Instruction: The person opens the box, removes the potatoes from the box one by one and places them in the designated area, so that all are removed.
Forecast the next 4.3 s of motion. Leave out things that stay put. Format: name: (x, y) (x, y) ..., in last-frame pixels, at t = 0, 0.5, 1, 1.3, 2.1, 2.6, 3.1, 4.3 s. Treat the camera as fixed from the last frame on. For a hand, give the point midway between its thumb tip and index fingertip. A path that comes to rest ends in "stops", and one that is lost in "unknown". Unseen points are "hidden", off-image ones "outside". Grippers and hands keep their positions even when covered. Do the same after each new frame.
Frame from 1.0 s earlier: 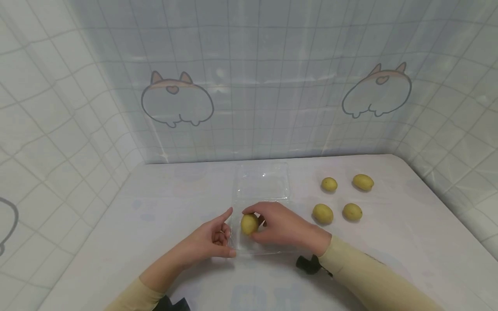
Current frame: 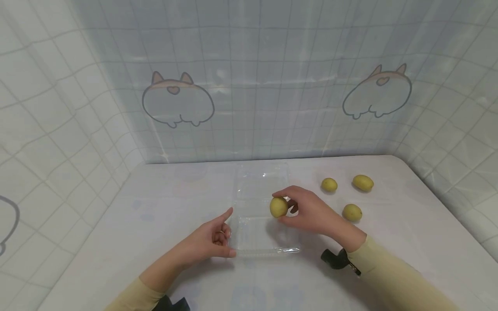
small yellow potato: (279, 206) (298, 200) (314, 197) (328, 194) (360, 194) (375, 198) (383, 203) (385, 208)
right hand: (271, 210) (290, 203) (306, 200) (320, 197) (353, 194) (367, 198) (375, 203) (379, 208)

